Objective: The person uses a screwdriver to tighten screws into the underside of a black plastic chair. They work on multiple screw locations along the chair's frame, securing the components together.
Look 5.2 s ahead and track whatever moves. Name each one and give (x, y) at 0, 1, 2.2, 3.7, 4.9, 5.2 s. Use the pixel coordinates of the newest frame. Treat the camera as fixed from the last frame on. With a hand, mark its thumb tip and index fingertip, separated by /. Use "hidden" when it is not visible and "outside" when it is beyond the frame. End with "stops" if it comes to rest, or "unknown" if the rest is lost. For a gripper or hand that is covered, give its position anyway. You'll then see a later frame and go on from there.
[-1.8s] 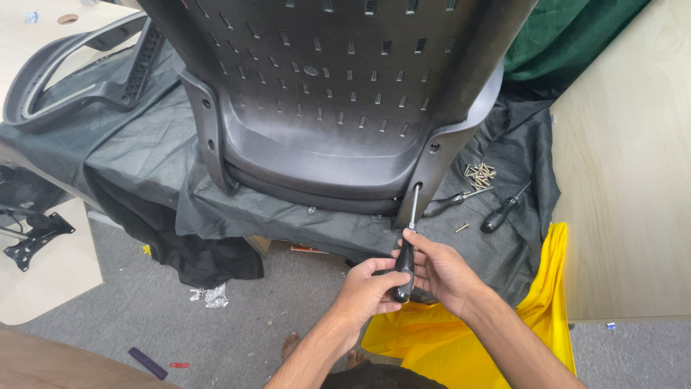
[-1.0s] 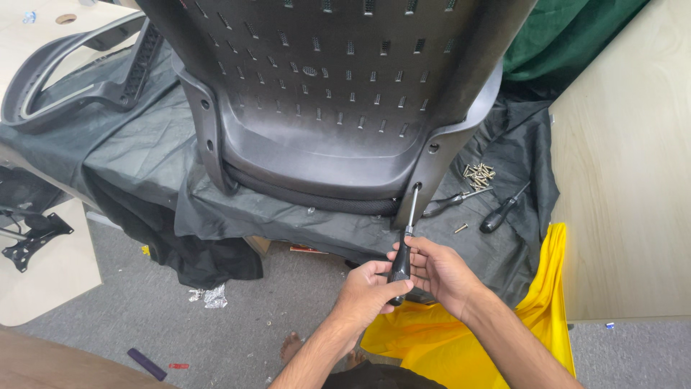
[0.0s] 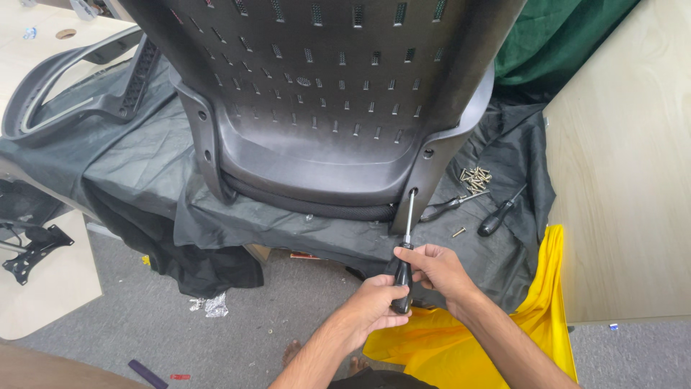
left hand: (408, 286)/(409, 289) (405, 277)/(410, 275) (412, 287)/(408, 281) (393, 245)/(397, 248) (409, 228)/(409, 241) (408, 232)/(408, 246)
right hand: (400, 251)/(409, 263) (417, 235)/(400, 252) (412, 246)/(398, 262) (419, 248)/(399, 254) (409, 253)/(392, 261) (408, 257)/(390, 266)

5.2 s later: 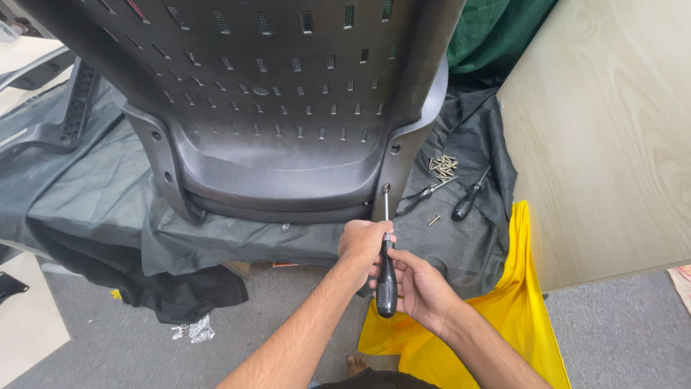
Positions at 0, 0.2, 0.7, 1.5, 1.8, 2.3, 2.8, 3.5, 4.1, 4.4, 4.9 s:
black-handled screwdriver: (387, 253) (387, 253) (387, 250) (387, 248) (386, 252) (386, 254) (386, 251) (384, 253) (385, 257) (380, 258) (371, 262)
left hand: (389, 224)/(391, 237) (388, 223)/(391, 235) (389, 221)/(390, 233) (392, 215)/(387, 222) (391, 219)/(388, 225) (391, 220)/(390, 225) (391, 217)/(388, 222) (387, 216)/(390, 222) (387, 223)/(390, 230) (385, 224)/(388, 232) (378, 229)/(380, 235)
right hand: (392, 249)/(376, 260) (393, 248)/(376, 259) (393, 246)/(377, 257) (388, 240)/(375, 255) (390, 246)/(375, 259) (390, 249)/(374, 261) (390, 245)/(374, 257) (392, 250)/(379, 263) (396, 249)/(378, 270) (416, 196)/(392, 209) (388, 189)/(387, 193)

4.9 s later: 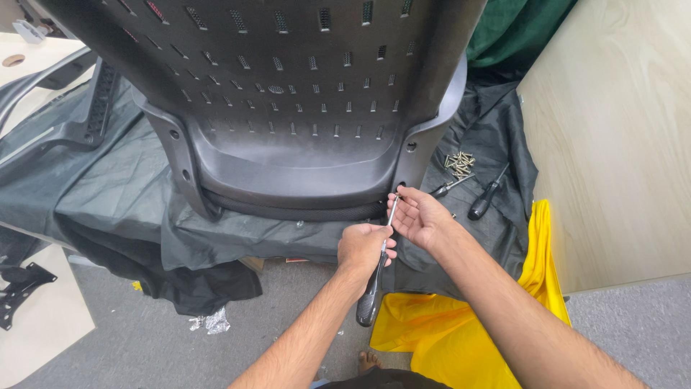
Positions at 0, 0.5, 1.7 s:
black-handled screwdriver: (381, 261) (377, 270) (416, 221)
left hand: (388, 229)/(391, 235) (385, 236)/(388, 242) (420, 194)/(408, 164)
right hand: (400, 188)/(399, 193) (447, 213)/(446, 214) (413, 226)/(400, 238)

